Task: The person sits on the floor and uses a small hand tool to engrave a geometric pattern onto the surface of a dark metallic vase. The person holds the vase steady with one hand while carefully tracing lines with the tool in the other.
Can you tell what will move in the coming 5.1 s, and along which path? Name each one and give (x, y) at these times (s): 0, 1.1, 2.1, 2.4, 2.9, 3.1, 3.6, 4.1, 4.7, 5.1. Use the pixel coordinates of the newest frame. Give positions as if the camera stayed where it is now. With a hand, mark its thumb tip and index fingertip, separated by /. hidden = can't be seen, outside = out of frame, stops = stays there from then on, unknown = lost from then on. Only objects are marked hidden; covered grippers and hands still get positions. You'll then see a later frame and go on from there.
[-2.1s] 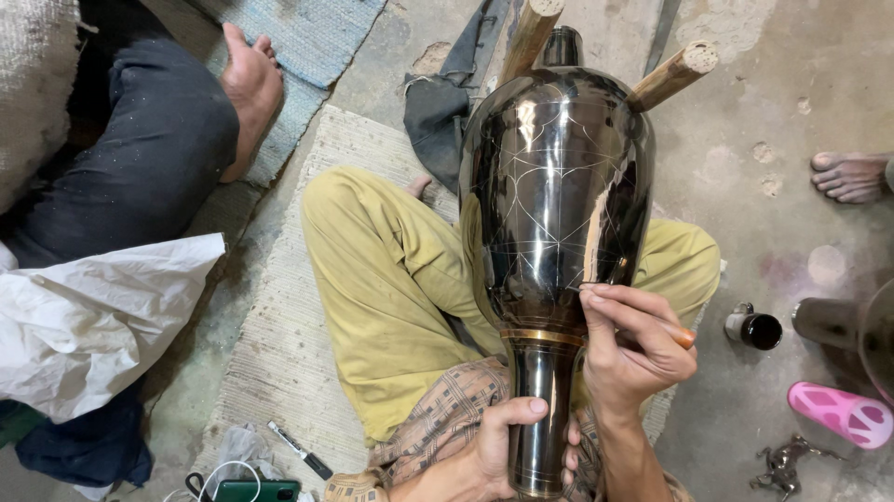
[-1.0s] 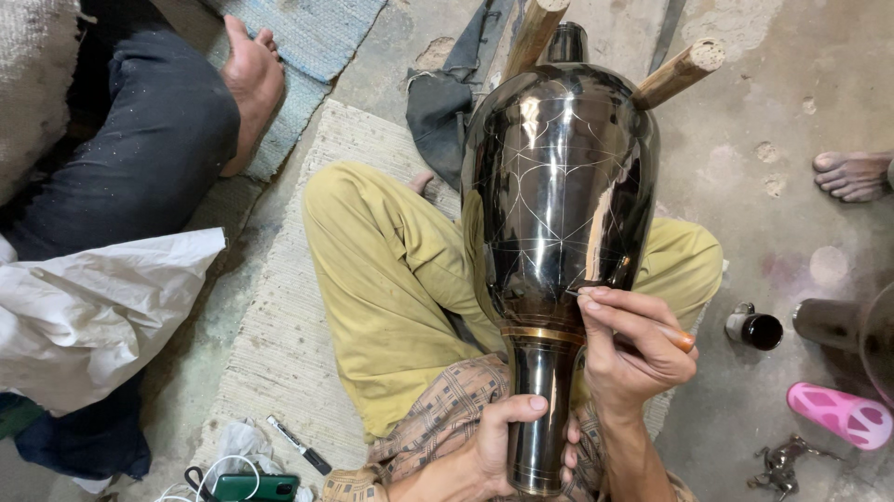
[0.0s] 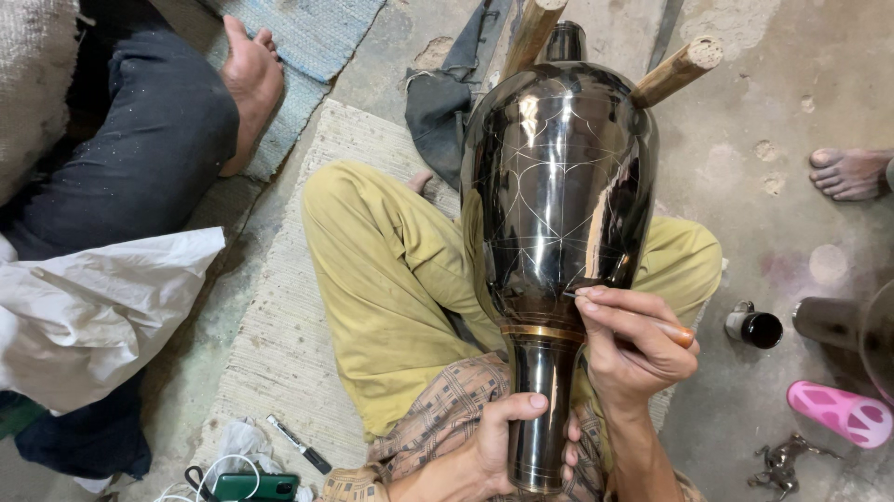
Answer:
orange-handled engraving tool: (631, 317) (623, 319) (624, 317) (624, 313) (667, 260) (637, 243) (633, 221) (632, 226) stops
left hand: (538, 396)/(571, 416) (537, 396)/(573, 413) (534, 394)/(563, 408) (534, 393)/(564, 408) (516, 400)/(563, 387) (511, 391)/(558, 389) (525, 394)/(535, 380) (526, 394)/(533, 380) (523, 394)/(538, 380) (524, 393)/(542, 382)
right hand: (581, 297)/(589, 304) (578, 309)/(581, 314) (577, 310)/(578, 318) (582, 309)/(577, 316) (615, 275)/(630, 253) (592, 257)/(599, 223) (586, 239)/(588, 226) (585, 235)/(587, 232) (585, 239)/(588, 237) (590, 243)/(593, 244)

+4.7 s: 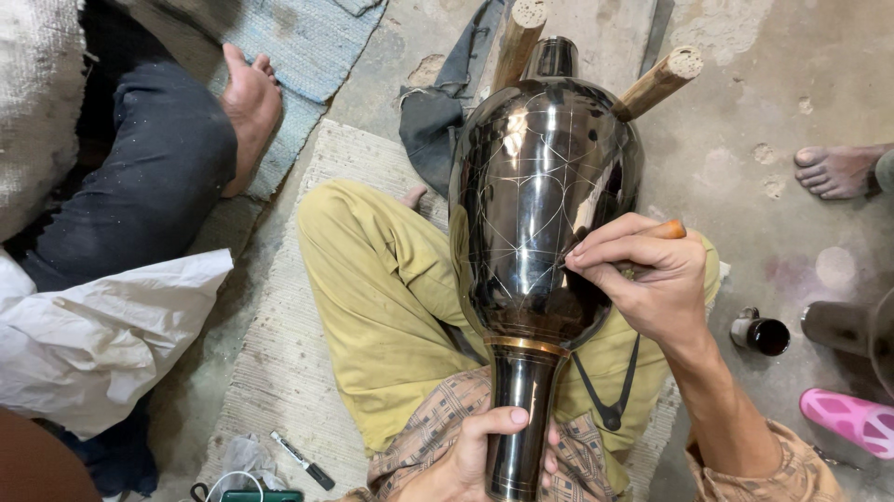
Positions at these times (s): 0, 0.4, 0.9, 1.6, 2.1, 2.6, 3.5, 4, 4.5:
orange-handled engraving tool: (623, 247) (627, 248) (631, 255) (632, 262) (633, 270) (634, 277) (638, 290) (639, 302) (639, 305)
left hand: (522, 412)/(540, 397) (523, 411)/(544, 398) (521, 411)/(552, 429) stops
right hand: (575, 257)/(576, 256) (580, 261)/(582, 263) (582, 271)/(587, 271) (581, 273)/(586, 273) (582, 281)/(588, 282) (585, 288)/(591, 289) (586, 297)/(597, 300) (588, 307)/(597, 312) (588, 305)/(599, 313)

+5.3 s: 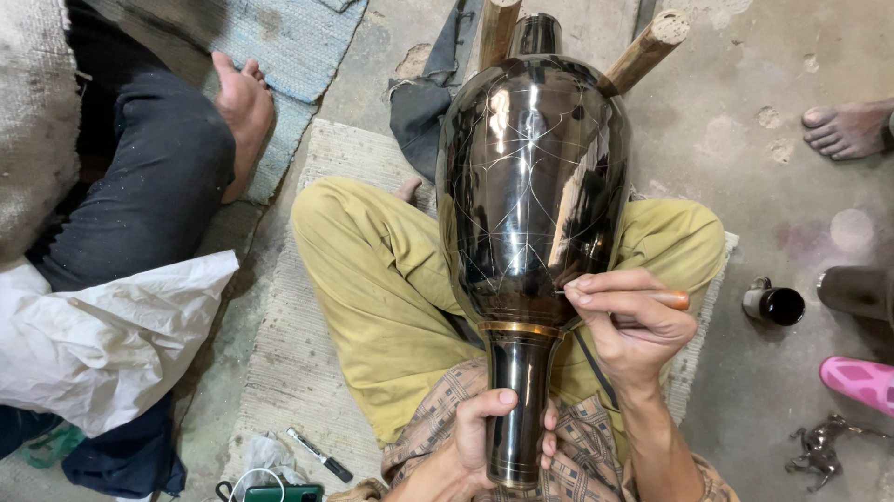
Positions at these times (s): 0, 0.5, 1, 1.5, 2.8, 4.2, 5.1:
orange-handled engraving tool: (623, 294) (623, 306) (624, 316) (619, 322) (653, 307) (622, 272) (622, 278)
left hand: (505, 391)/(545, 408) (507, 390)/(544, 408) (510, 391)/(549, 419) (509, 388)/(550, 416) (504, 396)/(559, 379) (526, 403)/(555, 407) (526, 401)/(554, 397)
right hand: (573, 289)/(582, 298) (572, 297)/(581, 305) (570, 301)/(579, 313) (568, 307)/(578, 319) (614, 302)/(628, 304) (578, 260)/(590, 253) (577, 258)/(590, 255)

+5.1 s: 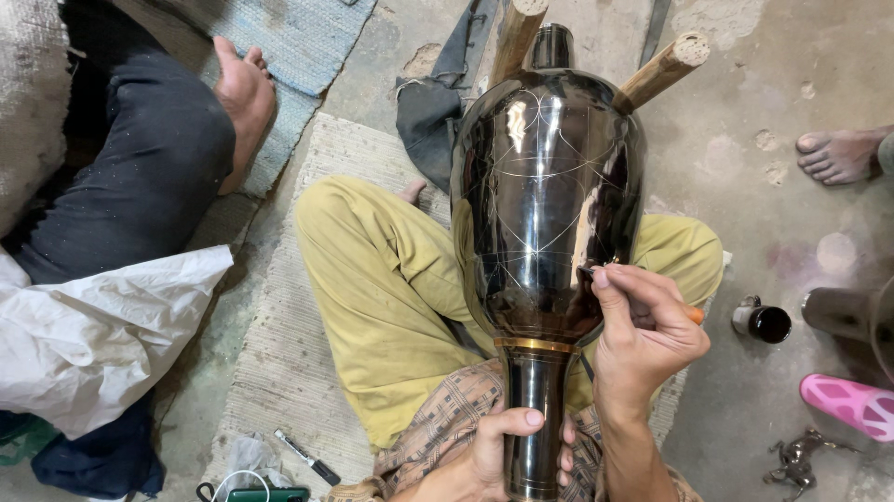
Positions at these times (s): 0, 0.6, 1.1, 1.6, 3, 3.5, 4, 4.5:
orange-handled engraving tool: (644, 293) (642, 297) (644, 302) (642, 309) (635, 315) (641, 313) (639, 318) (633, 320)
right hand: (598, 271)/(612, 269) (598, 276)/(610, 274) (597, 282)/(609, 282) (595, 285)/(606, 285) (585, 295)/(598, 296) (596, 288)/(609, 291) (591, 294)/(602, 296) (586, 297)/(596, 303)

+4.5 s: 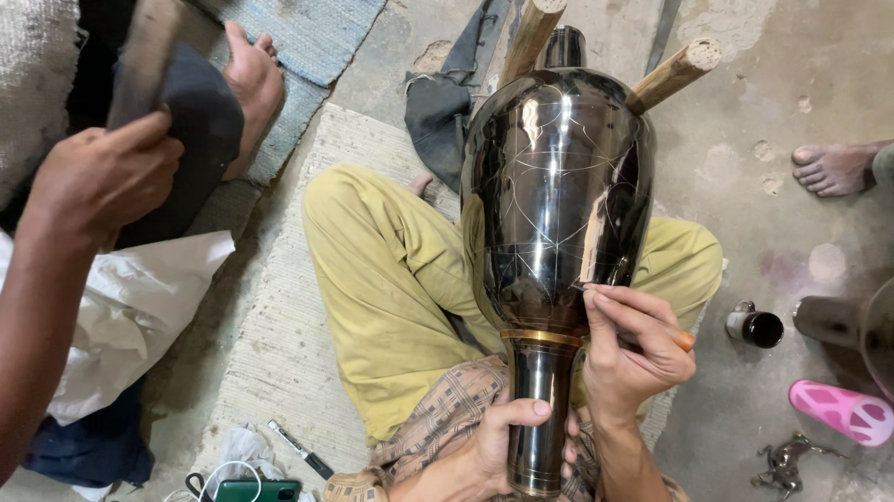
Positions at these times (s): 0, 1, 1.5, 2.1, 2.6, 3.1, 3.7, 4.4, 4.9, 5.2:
orange-handled engraving tool: (636, 314) (627, 321) (629, 321) (628, 324) (623, 327) (623, 327) (620, 326) (616, 329) (613, 321) (613, 319)
left hand: (544, 407)/(560, 397) (541, 406)/(555, 394) (540, 403)/(561, 398) (540, 404)/(560, 397) (538, 402)/(562, 399) (538, 406)/(555, 394) (538, 401)/(557, 395) (533, 404)/(554, 397) (529, 398)/(553, 400) (527, 397)/(554, 404)
right hand: (589, 291)/(600, 296) (579, 300)/(588, 305) (583, 298)/(592, 301) (581, 301)/(591, 307) (576, 307)/(583, 312) (577, 309)/(583, 314) (571, 314)/(577, 317) (569, 318)/(574, 324) (566, 310)/(570, 312) (566, 309)/(568, 312)

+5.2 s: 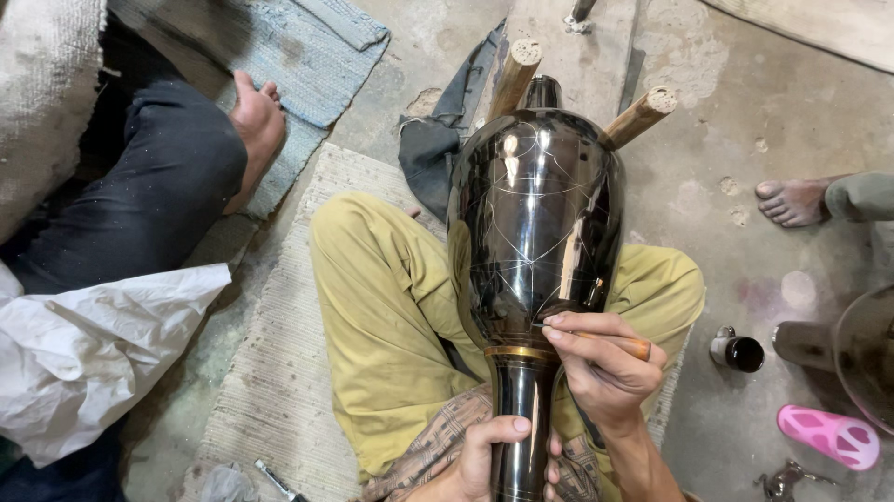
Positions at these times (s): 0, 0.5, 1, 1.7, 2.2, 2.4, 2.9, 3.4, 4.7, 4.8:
orange-handled engraving tool: (594, 337) (591, 339) (588, 328) (611, 264) (602, 266) (603, 268) (606, 270) (607, 275) (613, 287) (613, 289)
left hand: (520, 421)/(547, 429) (518, 423)/(546, 425) (514, 420)/(545, 442) (501, 436)/(546, 410) (499, 436)/(544, 411) (499, 437)/(544, 413) (498, 435)/(543, 411) (497, 431)/(541, 408) stops
right hand: (551, 331)/(552, 332) (549, 336)/(550, 337) (548, 338)/(547, 344) (569, 279)/(570, 259) (560, 279)/(561, 275) (561, 279)/(564, 275) (564, 281)/(566, 279) (564, 286)/(567, 285) (571, 299)/(578, 299) (571, 303)/(579, 303)

